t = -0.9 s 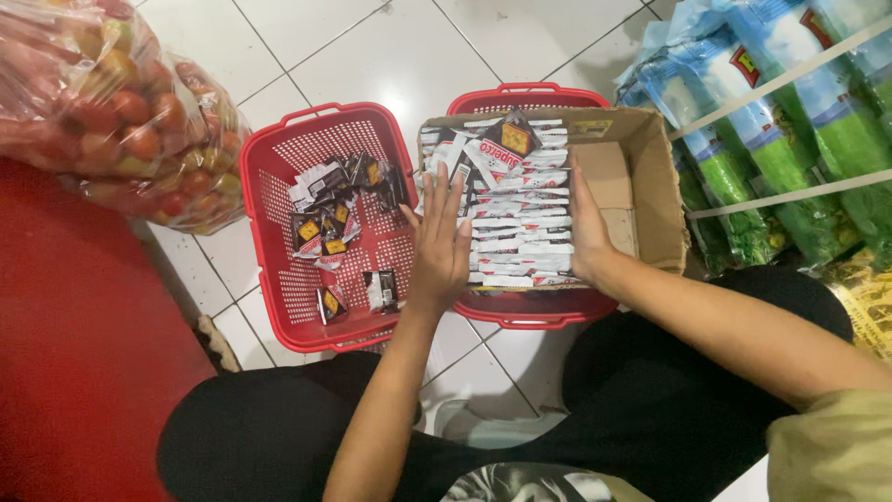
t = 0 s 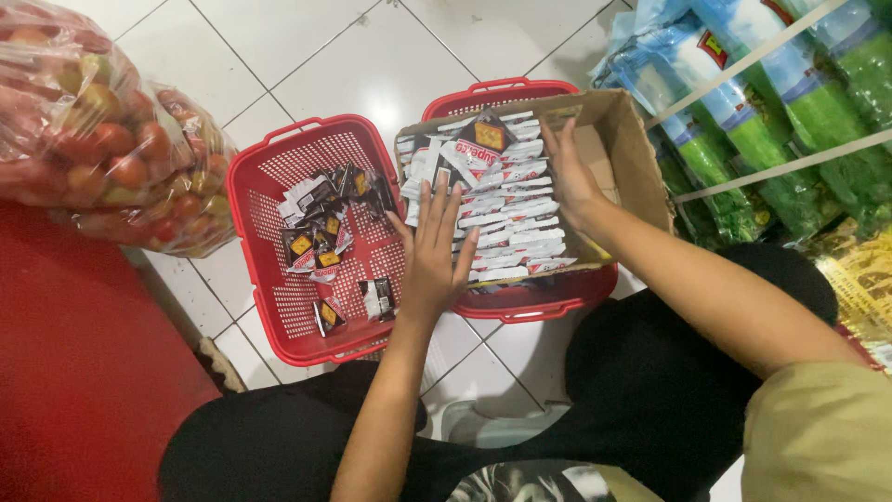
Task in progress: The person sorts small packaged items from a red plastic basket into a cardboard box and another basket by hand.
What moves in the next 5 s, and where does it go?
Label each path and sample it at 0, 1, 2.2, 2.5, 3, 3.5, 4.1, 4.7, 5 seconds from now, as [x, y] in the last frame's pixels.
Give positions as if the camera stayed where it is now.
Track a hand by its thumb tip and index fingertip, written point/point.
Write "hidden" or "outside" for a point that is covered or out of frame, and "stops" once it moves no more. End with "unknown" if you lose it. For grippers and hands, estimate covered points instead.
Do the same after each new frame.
Superco biscuit packet: [475, 144] [475, 144] [475, 144] [486, 167] [519, 178] [585, 120] [553, 120] stops
Superco biscuit packet: [428, 166] [428, 166] [428, 166] [447, 174] [465, 177] [476, 178] [478, 178] [484, 182] [487, 182]
left hand: [475, 233]/[454, 186] [521, 245]/[521, 198] [457, 210]/[438, 179] [488, 214]/[460, 174] [474, 203]/[455, 154] [484, 201]/[463, 157] [486, 203]/[469, 158] [492, 207]/[476, 163] [494, 209]/[478, 165]
right hand: [572, 122]/[534, 124] [555, 193]/[547, 237] [524, 173]/[511, 122] [527, 201]/[468, 151] [541, 197]/[511, 158] [564, 146]/[591, 110] [556, 129]/[571, 133] [556, 124]/[563, 136] [556, 130]/[564, 135]

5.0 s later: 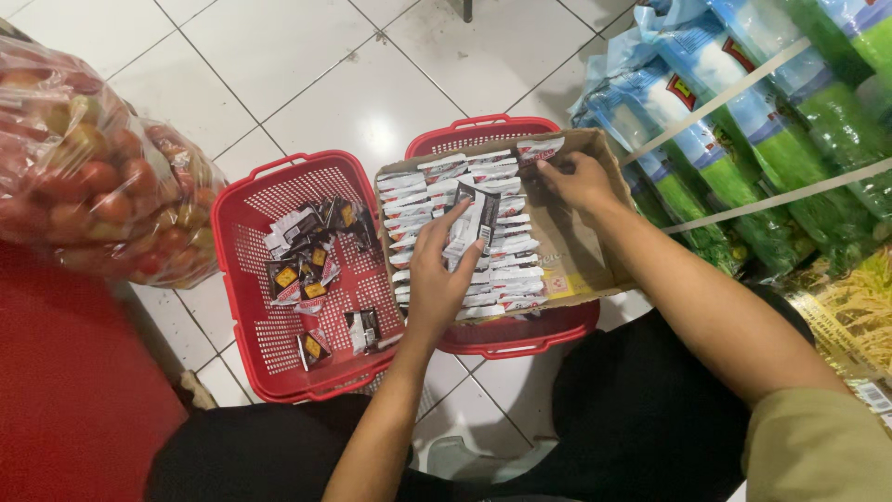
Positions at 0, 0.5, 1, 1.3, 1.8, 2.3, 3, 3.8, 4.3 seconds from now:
Superco biscuit packet: [472, 219] [482, 207] [490, 186] [505, 212] [564, 160] [545, 164] [540, 159] stops
Superco biscuit packet: hidden [494, 250] [476, 237] [477, 249] [488, 240] [494, 243] [501, 248] [519, 211] [553, 172]
left hand: [480, 244]/[464, 203] [491, 241]/[449, 186] [451, 229]/[426, 195] [466, 229]/[450, 193] [472, 238]/[461, 203] [477, 240]/[467, 206] [484, 243]/[476, 210] [495, 252]/[490, 207] [470, 235]/[463, 201]
right hand: [541, 165]/[549, 168] [503, 221]/[503, 183] [528, 227]/[516, 195] [509, 229]/[513, 175] [571, 180]/[584, 150] [543, 176]/[556, 158] [548, 171]/[555, 171] [538, 208]/[530, 183] [562, 190]/[572, 169]

